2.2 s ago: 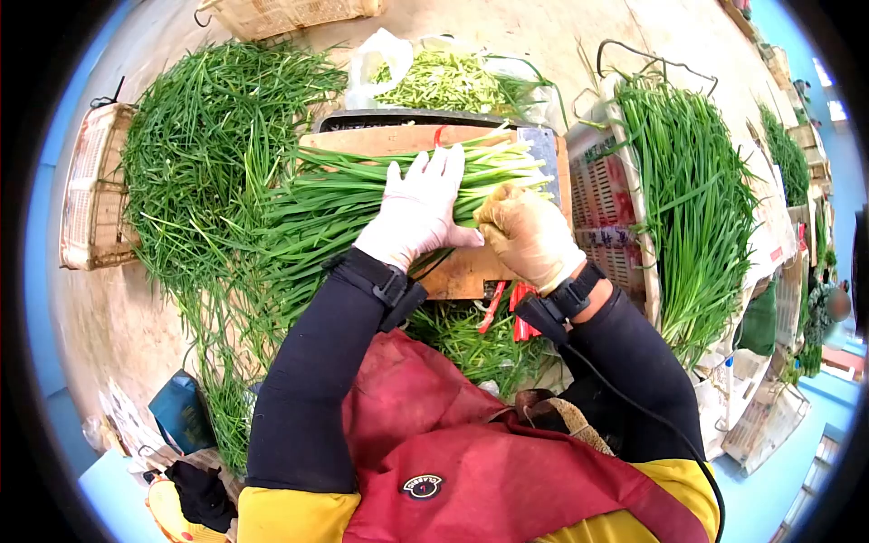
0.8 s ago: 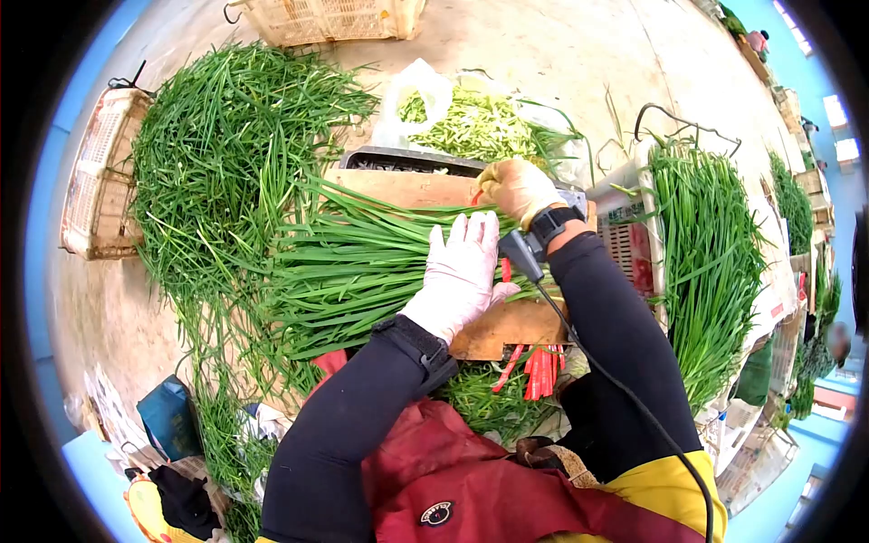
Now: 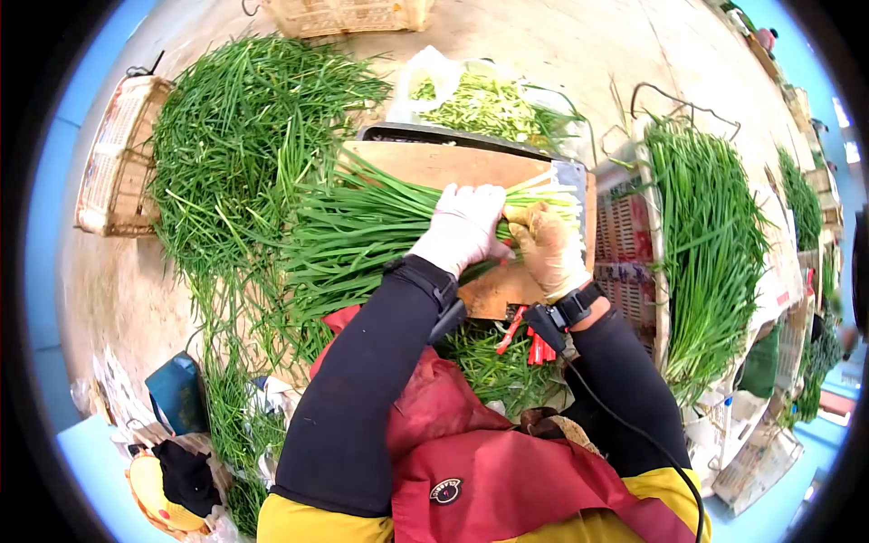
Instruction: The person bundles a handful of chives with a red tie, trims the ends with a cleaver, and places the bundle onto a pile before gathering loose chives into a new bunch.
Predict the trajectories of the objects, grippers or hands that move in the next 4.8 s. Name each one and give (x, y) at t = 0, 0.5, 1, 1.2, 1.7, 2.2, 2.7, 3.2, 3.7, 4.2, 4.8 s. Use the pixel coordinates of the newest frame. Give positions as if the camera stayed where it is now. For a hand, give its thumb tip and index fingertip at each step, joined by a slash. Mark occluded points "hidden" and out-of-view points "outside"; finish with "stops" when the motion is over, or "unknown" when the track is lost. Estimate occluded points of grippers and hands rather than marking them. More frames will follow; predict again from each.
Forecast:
bunch of green chives: (407, 228) (422, 224) (421, 232) (422, 231) (427, 231) (427, 230) (422, 214) (423, 223) (422, 226) (414, 232) (413, 227)
red tie: (495, 193) (505, 216) (507, 232) (509, 237) (506, 233) (504, 228) (501, 224) (505, 230) (509, 236) (504, 234) (499, 238)
left hand: (505, 252)/(498, 197) (500, 246)/(499, 189) (508, 249)/(497, 213) (509, 252)/(500, 213) (514, 252)/(501, 215) (510, 257)/(498, 220) (493, 240)/(497, 174) (496, 238)/(499, 185) (510, 263)/(511, 191) (498, 248)/(506, 192) (489, 252)/(501, 185)
right hand: (517, 224)/(510, 213) (509, 243)/(509, 232) (516, 227)/(515, 202) (521, 226)/(519, 209) (511, 225)/(513, 228) (514, 247)/(510, 240) (505, 239)/(501, 233) (513, 246)/(503, 218) (536, 215)/(538, 200) (507, 256)/(508, 240) (498, 256)/(492, 252)

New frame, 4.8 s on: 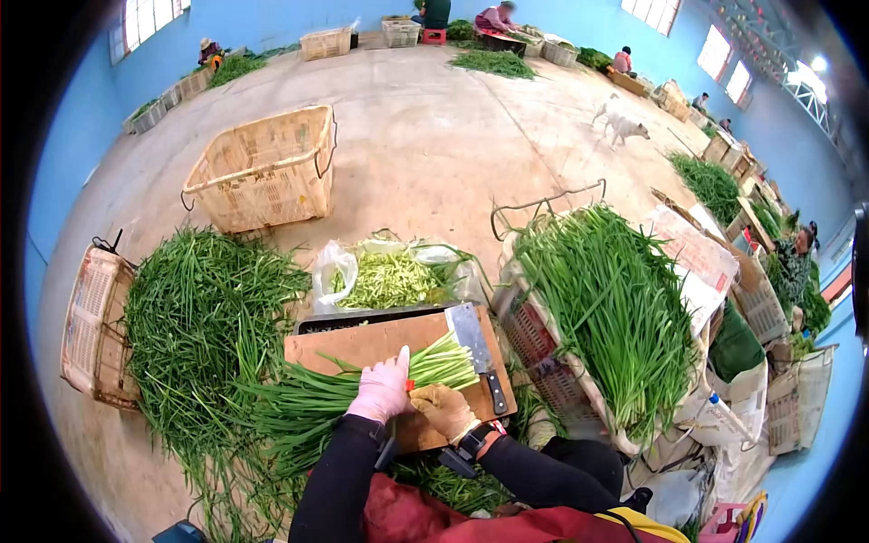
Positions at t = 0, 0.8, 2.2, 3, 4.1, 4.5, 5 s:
left hand: (409, 397)/(401, 346) (413, 389)/(405, 348) (410, 389)/(408, 385) (411, 386)/(408, 381) (410, 380)/(410, 377) (411, 374)/(411, 377) (411, 362)/(409, 364)
right hand: (410, 398)/(407, 397) (404, 395)/(403, 393) (416, 395)/(410, 389) (420, 381)/(414, 382) (418, 386)/(413, 380) (417, 389)/(413, 386) (414, 375)/(411, 370)

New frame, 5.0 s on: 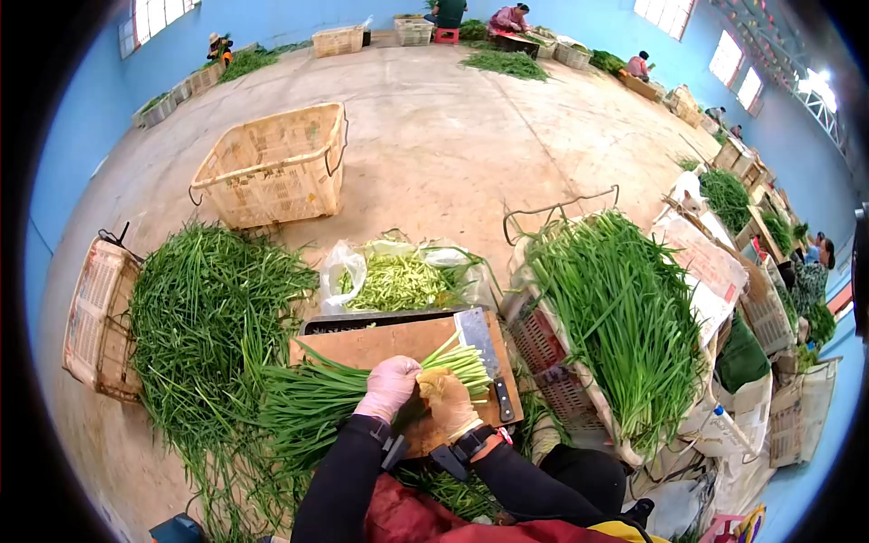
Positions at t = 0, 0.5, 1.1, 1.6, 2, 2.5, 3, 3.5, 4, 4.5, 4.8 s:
left hand: (419, 368)/(416, 369) (418, 367)/(417, 370) (414, 365)/(415, 370) (427, 370)/(424, 369) (412, 391)/(431, 375) (419, 403)/(428, 388) (424, 395)/(428, 390) (421, 392)/(423, 388) (420, 373)/(424, 369) (420, 403)/(427, 394) (418, 395)/(419, 392)
right hand: (421, 382)/(418, 377) (421, 383)/(417, 379) (419, 386)/(417, 383) (417, 402)/(411, 396) (423, 403)/(416, 396) (431, 372)/(422, 354) (429, 371)/(427, 367) (434, 372)/(433, 368) (426, 398)/(421, 395) (430, 378)/(430, 373) (433, 384)/(433, 381)

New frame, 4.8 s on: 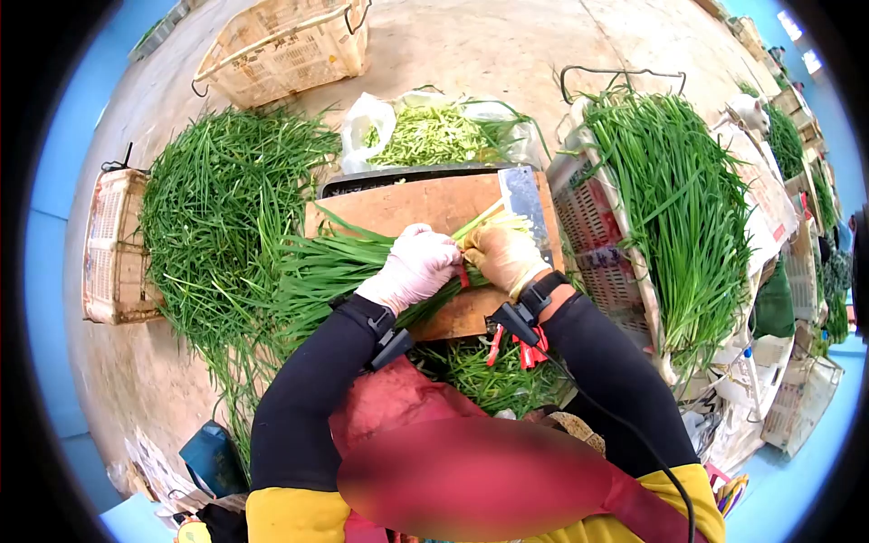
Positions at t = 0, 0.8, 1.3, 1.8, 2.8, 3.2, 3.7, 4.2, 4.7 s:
bunch of green chives: (380, 266) (388, 266) (387, 265) (362, 270) (363, 271) (361, 270) (362, 269) (370, 274) (409, 271)
left hand: (453, 265)/(454, 261) (453, 272)/(437, 226) (450, 297)/(449, 220) (432, 301)/(416, 222) (433, 307)/(416, 228) (432, 307)/(416, 227) (433, 308)/(416, 229) (423, 300)/(412, 223) (505, 269)/(493, 198)
right hand: (472, 251)/(472, 247) (493, 269)/(489, 250) (502, 271)/(477, 202) (469, 273)/(455, 205) (809, 130)/(751, 59) (804, 131)/(744, 61) (798, 136)/(746, 63) (608, 180)/(588, 172) (648, 202)/(605, 132)

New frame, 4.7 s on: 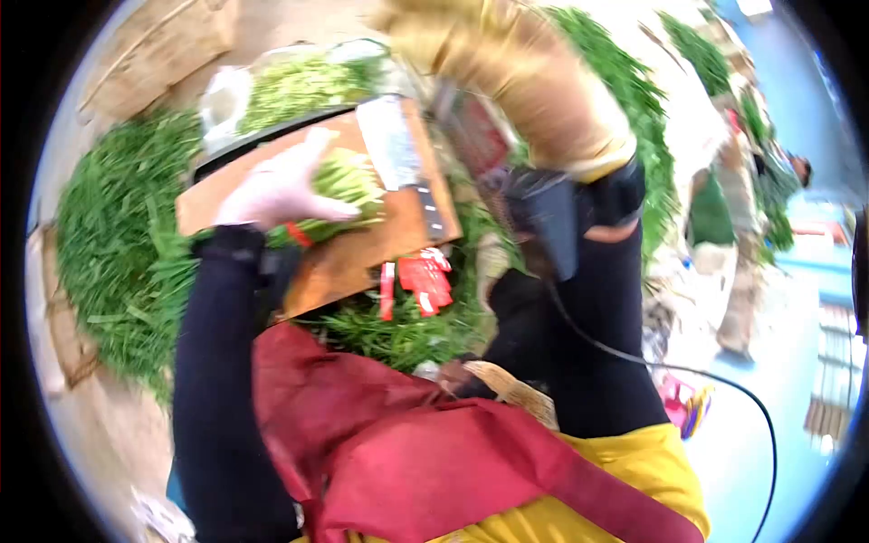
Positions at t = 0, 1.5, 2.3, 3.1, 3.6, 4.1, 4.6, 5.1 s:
bunch of green chives: (251, 242) (234, 247) (245, 247) stops
cleaver with black handle: (394, 149) (378, 188) (369, 195) (372, 188) (368, 196) (354, 189) (339, 168) (334, 165)
left hand: (353, 212)/(335, 135) (331, 212)/(296, 138) (346, 226)/(310, 165) (348, 230)/(313, 171) (346, 227)/(315, 178) stops
right hand: (430, 49)/outside (405, 237)/(400, 211) (402, 248)/(393, 211) (404, 242)/(397, 177) (409, 256)/(395, 199) (391, 244)/(387, 231) (377, 206)/(358, 165) (361, 205)/(357, 181)

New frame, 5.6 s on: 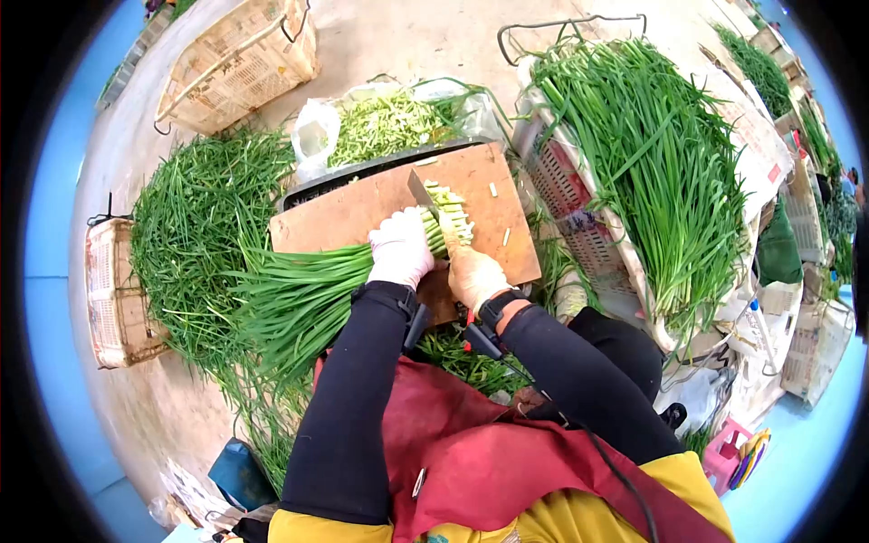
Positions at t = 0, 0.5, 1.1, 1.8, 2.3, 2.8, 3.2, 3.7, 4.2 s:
bunch of green chives: (345, 271) (307, 290) (281, 290) (289, 285) (280, 289) (125, 473) outside (396, 512) (404, 497)
red tie: hidden hidden (330, 282) (324, 284) (307, 293) (165, 500) outside (350, 495) (372, 483)
cleaver with black handle: (428, 206) (432, 219) (464, 229) (485, 269) (411, 171) (456, 240) stops
cut chive ends: (454, 213) (454, 213) (435, 202) hidden hidden hidden hidden hidden hidden
left hand: (440, 261)/(410, 217) (399, 258)/(362, 222) (360, 246)/(330, 214) (352, 255)/(311, 208) (329, 259)/(291, 214) unknown
right hand: (458, 260)/(450, 221) (462, 260)/(451, 220) (507, 199)/(502, 195) (524, 244)/(521, 236) (445, 192)/(442, 189) (325, 431)/(238, 305) outside/(339, 524) outside (570, 434)/(542, 451)

